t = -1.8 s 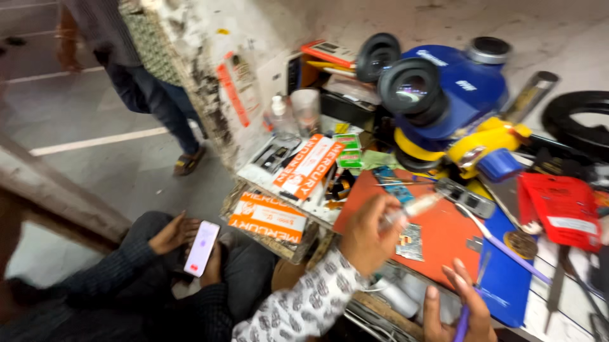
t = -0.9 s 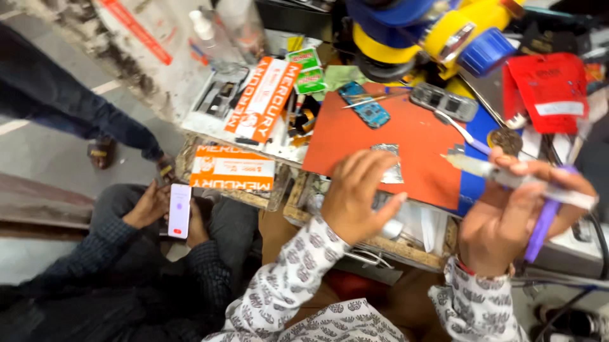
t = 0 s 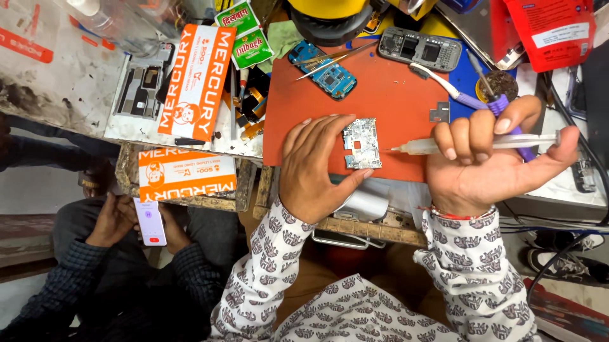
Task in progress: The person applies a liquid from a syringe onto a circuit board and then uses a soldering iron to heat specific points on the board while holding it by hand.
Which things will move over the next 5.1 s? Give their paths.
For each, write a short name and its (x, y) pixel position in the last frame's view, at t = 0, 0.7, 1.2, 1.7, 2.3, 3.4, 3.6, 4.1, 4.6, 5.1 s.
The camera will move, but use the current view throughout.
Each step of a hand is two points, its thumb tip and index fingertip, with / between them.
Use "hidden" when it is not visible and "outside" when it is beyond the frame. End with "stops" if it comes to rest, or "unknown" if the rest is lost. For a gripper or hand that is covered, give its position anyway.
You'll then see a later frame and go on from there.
clear plastic syringe: (476, 144) (465, 144) (466, 147) (467, 149) (463, 144) (467, 142) (469, 142) (448, 179) (372, 178) (309, 132)
purple soldering iron: (506, 116) (495, 114) (496, 118) (497, 119) (496, 116) (498, 114) (501, 116) (499, 178) (389, 235) (500, 216)
small square green circuit board: (362, 143) (365, 143) (364, 145) (364, 146) (363, 145) (363, 147) (363, 148) (357, 162) stops
left hand: (367, 171)/(348, 115) (367, 172)/(350, 118) (366, 172)/(349, 119) (366, 173)/(350, 119) (366, 172)/(351, 122) (367, 174)/(348, 120) (366, 175)/(349, 122) (397, 206)/(396, 174) (382, 204)/(371, 164) (338, 136)/(324, 117)
right hand: (583, 131)/(501, 142) (567, 130)/(491, 140) (566, 133)/(491, 145) (568, 134)/(494, 147) (568, 131)/(491, 143) (568, 127)/(493, 140) (575, 129)/(494, 140) (513, 239)/(480, 195) (336, 231)/(356, 223) (486, 228)/(471, 188)

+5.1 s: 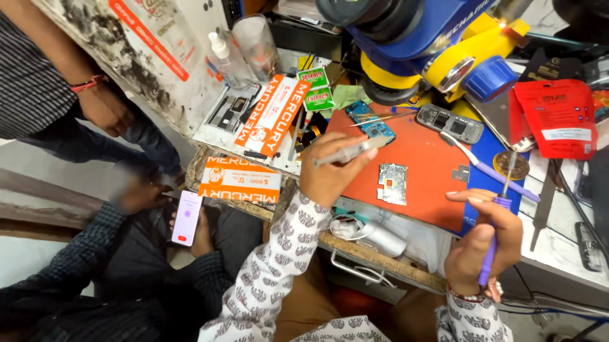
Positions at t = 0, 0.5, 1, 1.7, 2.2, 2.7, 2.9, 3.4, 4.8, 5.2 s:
clear plastic syringe: (350, 152) (372, 114) stops
purple soldering iron: (496, 223) (465, 221) (456, 217) (471, 227) (448, 222) (437, 230) stops
small square green circuit board: (392, 184) (392, 184) (392, 184) (393, 166) stops
left hand: (375, 153)/(367, 138) (372, 111)/(355, 88) (365, 115)/(343, 111) (395, 192)/(389, 147) (392, 188)/(387, 144) stops
right hand: (483, 228)/(475, 203) (455, 227)/(471, 198) (445, 202)/(452, 188) (453, 211)/(453, 208) (435, 208)/(441, 203) (426, 221)/(433, 208) (421, 220)/(429, 207) stops

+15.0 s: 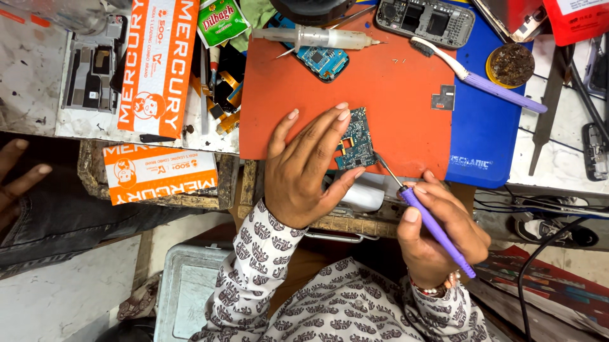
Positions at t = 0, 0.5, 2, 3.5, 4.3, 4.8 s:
purple soldering iron: (426, 219) (425, 218) (406, 224) stops
right hand: (413, 201)/(420, 187) (412, 202)/(422, 187) (391, 207)/(401, 197) stops

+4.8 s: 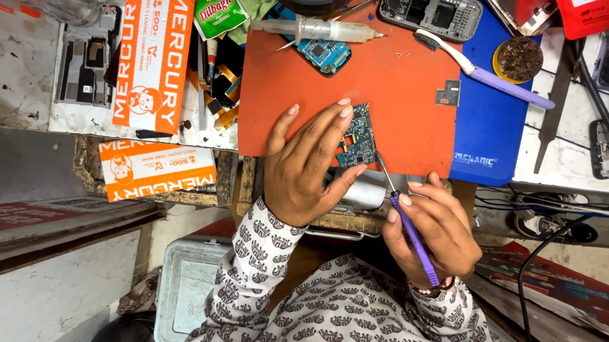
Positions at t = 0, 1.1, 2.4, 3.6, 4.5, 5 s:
purple soldering iron: (408, 224) (409, 224) (432, 243) (436, 240) (438, 243) (433, 240)
small square green circuit board: (356, 136) (356, 136) (356, 146) (374, 153) (369, 143) (363, 139)
left hand: (362, 167)/(347, 111) (361, 165)/(346, 111) (369, 173)/(351, 111) (377, 183)/(364, 118) (375, 176)/(358, 113) (373, 168)/(351, 105)
right hand: (393, 207)/(403, 197) (395, 207)/(404, 199) (418, 218)/(432, 206) (420, 228)/(434, 212) (422, 226)/(436, 210) (415, 222)/(429, 208)

